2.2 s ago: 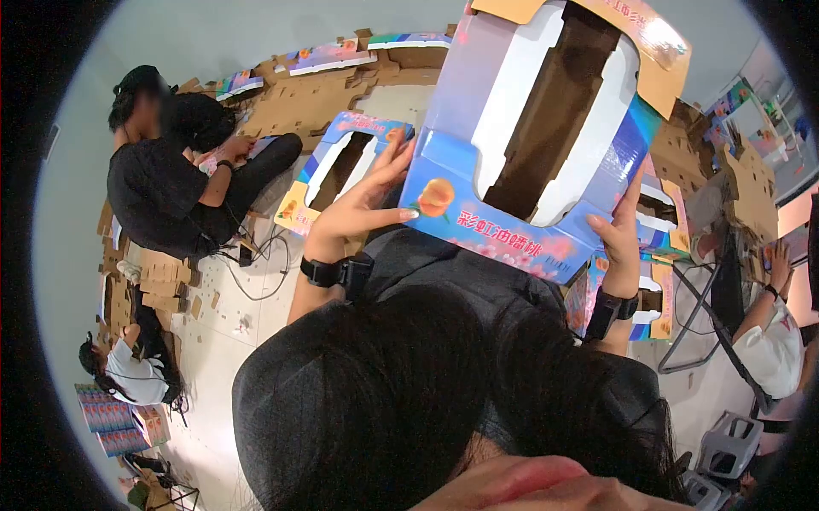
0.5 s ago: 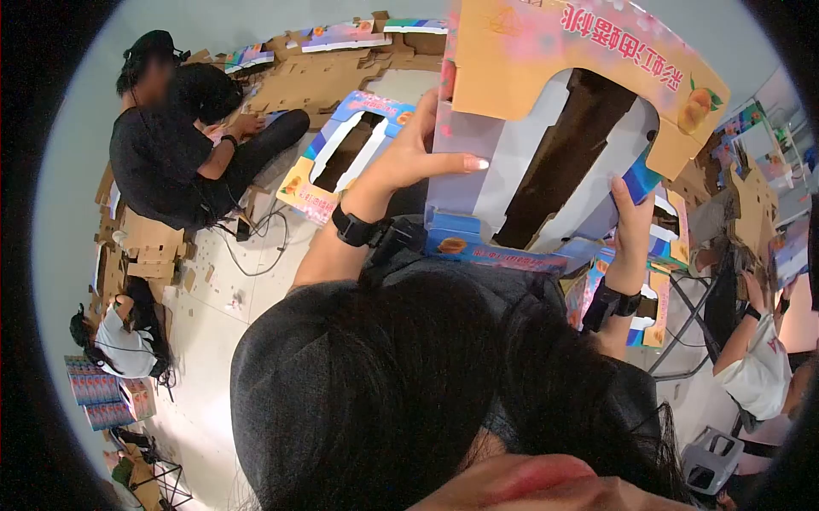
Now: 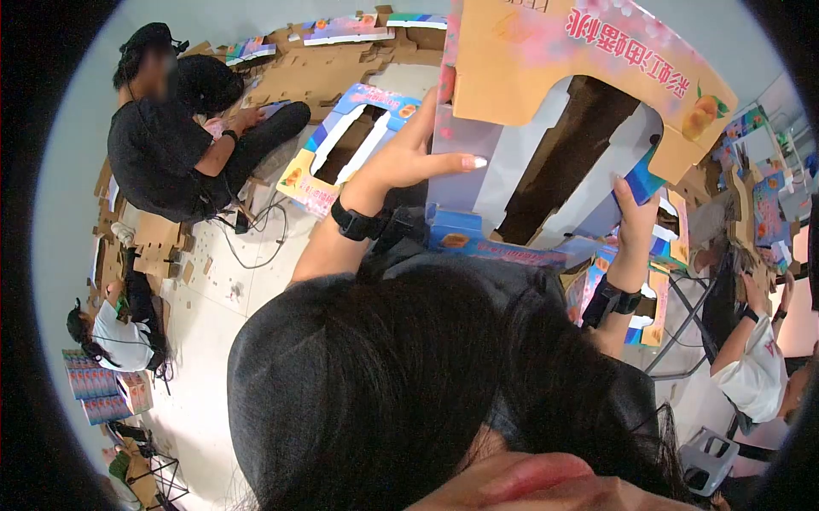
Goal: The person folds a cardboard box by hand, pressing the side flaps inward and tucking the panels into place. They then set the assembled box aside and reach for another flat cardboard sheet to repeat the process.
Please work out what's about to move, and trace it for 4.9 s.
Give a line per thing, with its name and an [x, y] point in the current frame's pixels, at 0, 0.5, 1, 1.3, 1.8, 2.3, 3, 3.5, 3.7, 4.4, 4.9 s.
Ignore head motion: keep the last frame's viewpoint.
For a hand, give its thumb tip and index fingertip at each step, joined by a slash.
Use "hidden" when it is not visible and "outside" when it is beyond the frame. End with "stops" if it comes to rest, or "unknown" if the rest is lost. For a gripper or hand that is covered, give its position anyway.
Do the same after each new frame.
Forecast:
colorful peach cardboard box: [569, 141] [579, 134] [581, 129] [579, 132] [563, 128] [565, 130] [556, 127] [560, 129] [563, 132] stops
left hand: [478, 165]/[462, 86] [465, 175]/[463, 86] [500, 98]/[479, 29] [479, 100]/[473, 38] [453, 74]/[462, 46] [435, 81]/[455, 55] [411, 82]/[435, 46] [415, 79]/[441, 48] [415, 79]/[441, 44] [408, 85]/[435, 50] [405, 88]/[425, 47]
right hand: [613, 176]/[630, 164] [611, 193]/[632, 176] [611, 191]/[632, 174] [656, 191]/[638, 172] [666, 166]/[666, 138] [689, 180]/[672, 131] [680, 163]/[661, 141] [683, 168]/[664, 148] [685, 170]/[667, 150] [696, 188]/[677, 149] [696, 193]/[673, 149]

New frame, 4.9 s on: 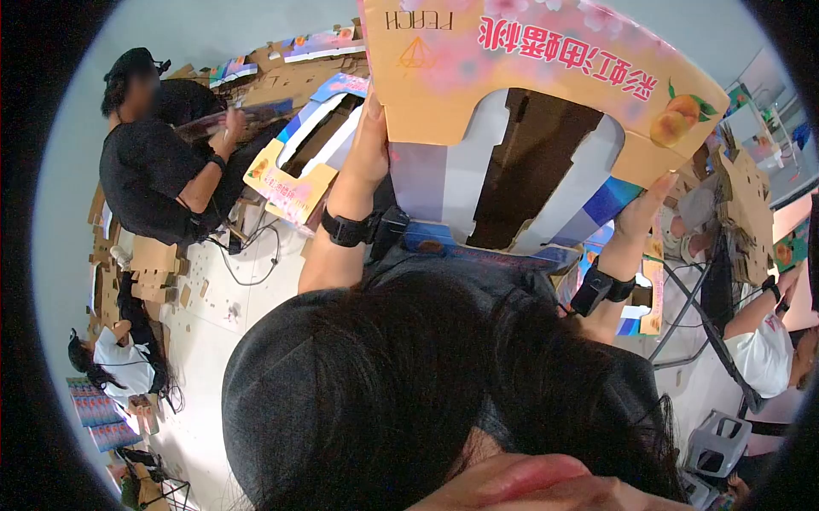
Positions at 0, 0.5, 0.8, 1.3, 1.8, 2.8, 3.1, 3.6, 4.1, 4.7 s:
colorful peach cardboard box: [532, 134] [536, 135] [532, 132] [532, 140] [526, 137] [528, 139] [527, 137] [558, 141] [564, 142] [543, 134]
left hand: [371, 101]/[391, 59] [402, 127]/[400, 58] [410, 103]/[405, 55] [423, 172]/[423, 104] [423, 225]/[427, 152] [431, 223]/[437, 164] [433, 218]/[438, 165] [436, 204]/[429, 144] [436, 203]/[428, 136] [451, 211]/[432, 135]
right hand: [675, 176]/[649, 134] [672, 173]/[648, 139] [648, 164]/[643, 135] [564, 218]/[566, 182] [566, 219]/[566, 182] [568, 219]/[570, 183] [567, 213]/[569, 183] [578, 218]/[579, 190] [578, 227]/[579, 197] [572, 236]/[565, 199]

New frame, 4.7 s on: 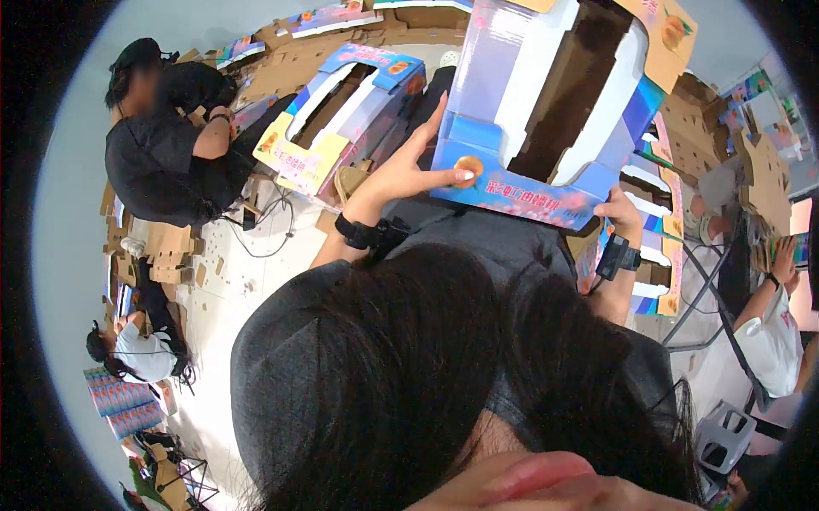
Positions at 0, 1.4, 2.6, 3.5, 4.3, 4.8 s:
colorful peach cardboard box: [563, 100] [550, 105] [548, 107] [548, 107] [589, 113] [560, 90]
left hand: [467, 178]/[446, 99] [456, 164]/[433, 99] [455, 175]/[429, 109] [459, 166]/[431, 109] [452, 198]/[445, 128] [450, 197]/[450, 148]
right hand: [594, 208]/[586, 169] [586, 227]/[575, 181] [590, 226]/[575, 182] [581, 215]/[578, 169] [589, 225]/[586, 190] [583, 191]/[599, 158]

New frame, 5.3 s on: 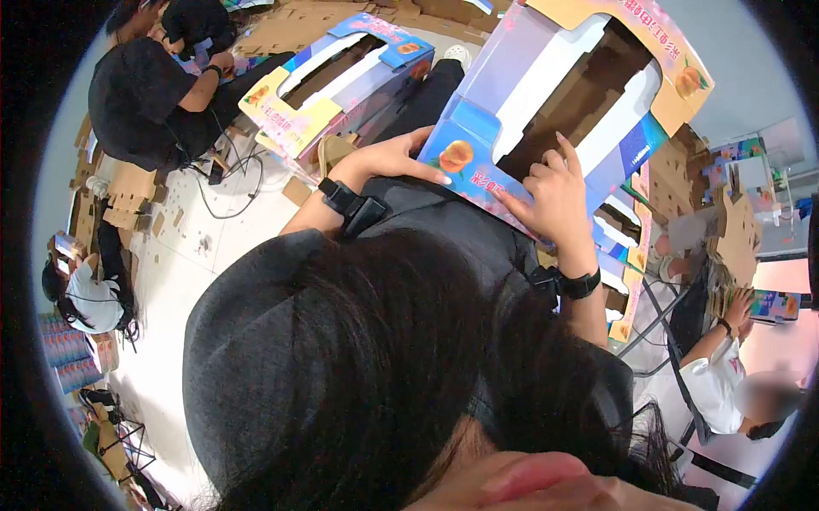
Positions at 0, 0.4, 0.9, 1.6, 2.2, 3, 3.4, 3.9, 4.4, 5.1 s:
colorful peach cardboard box: [573, 109] [579, 113] [608, 145] [659, 238] [620, 288] [611, 287] [625, 295] stops
colorful peach cardboard box: hidden hidden hidden hidden hidden hidden [222, 17] [222, 17] [222, 17] [335, 40]
left hand: [441, 182]/[449, 140] [448, 179]/[451, 135] [437, 182]/[454, 137] [441, 163]/[457, 148] [440, 160]/[456, 148] [439, 158]/[456, 148] [441, 159]/[455, 147] [440, 163]/[457, 152] [440, 160]/[453, 145] [307, 57]/[290, 63]
right hand: [502, 190]/[531, 187] [503, 192]/[535, 186] [535, 183]/[562, 189] [645, 235]/[643, 260] [601, 274]/[603, 296] [588, 271]/[592, 294] [580, 280]/[597, 283] [524, 252]/[535, 255] [510, 245]/[531, 262] [511, 244]/[533, 261]

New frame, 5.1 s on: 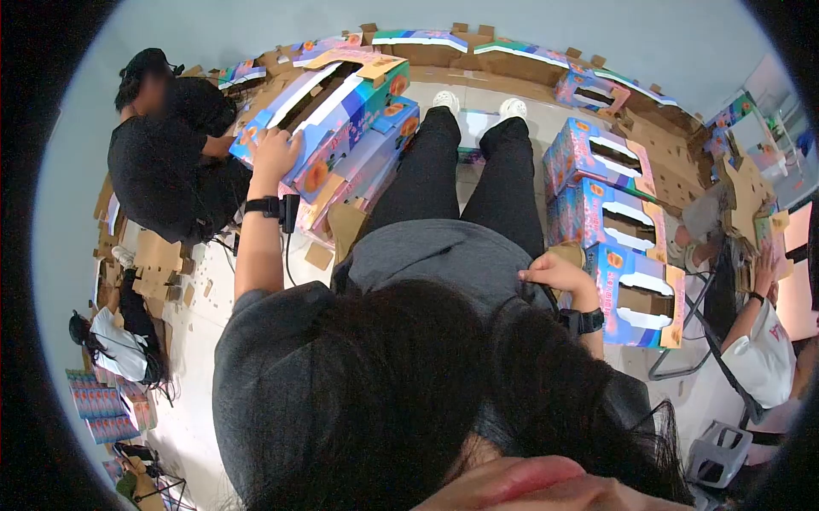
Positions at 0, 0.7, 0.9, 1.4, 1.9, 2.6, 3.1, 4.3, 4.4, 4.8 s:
colorful peach cardboard box: [322, 115] [347, 103] [407, 94] [532, 156] [519, 163] [499, 171] [485, 179] [471, 204] [471, 216] [558, 225]
left hand: [302, 134]/[288, 140] [317, 123]/[305, 145] [349, 135]/[332, 149] [431, 180]/[412, 171] [430, 181]/[411, 174] [431, 186]/[413, 182] [431, 204]/[415, 197] [381, 171]/[358, 121] [402, 177]/[397, 99] [439, 204]/[465, 109]
right hand: [518, 276]/[543, 287] [519, 270]/[546, 289] [542, 253]/[557, 266] [590, 208]/[605, 227] [556, 165]/[544, 187] [534, 196]/[548, 209] [613, 138]/[625, 145] [607, 187]/[624, 177] [605, 210]/[624, 198] [599, 240]/[631, 219]

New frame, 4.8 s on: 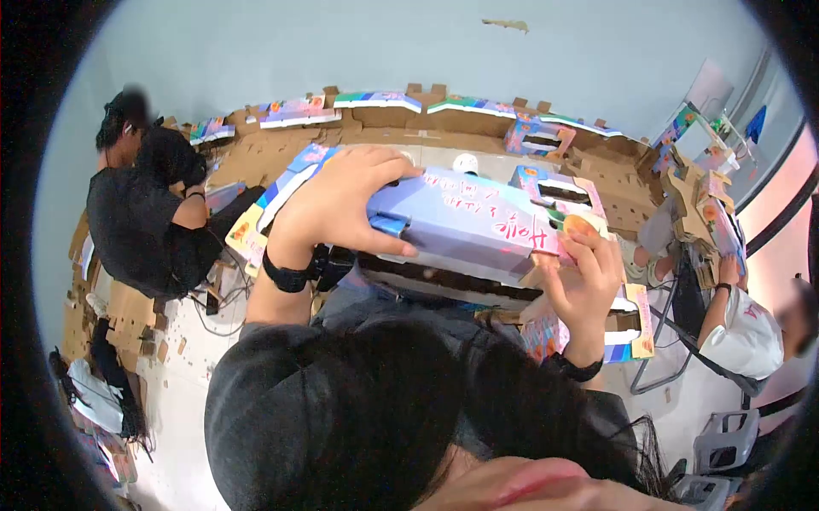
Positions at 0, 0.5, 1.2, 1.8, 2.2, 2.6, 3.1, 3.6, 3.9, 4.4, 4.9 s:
colorful peach cardboard box: [473, 233] [447, 245] [437, 276] [438, 274] [434, 273] [445, 229] [437, 211] [460, 188] [460, 181] [458, 194] [503, 181]
left hand: [402, 249]/[418, 170] [394, 268]/[397, 193] [389, 306]/[392, 232] [388, 306]/[393, 231] [387, 309]/[394, 232] [374, 238]/[375, 167] [371, 181]/[378, 141] [345, 166]/[345, 128] [346, 194]/[342, 164] [363, 208]/[346, 180] [300, 202]/[293, 184]
right hand: [541, 263]/[566, 241] [519, 291]/[532, 212] [519, 330]/[536, 244] [523, 330]/[541, 247] [520, 331]/[537, 248] [571, 264]/[636, 210] [505, 297]/[518, 265] [532, 268]/[544, 221] [467, 278]/[484, 217] [447, 281]/[450, 246] [487, 239]/[490, 224]

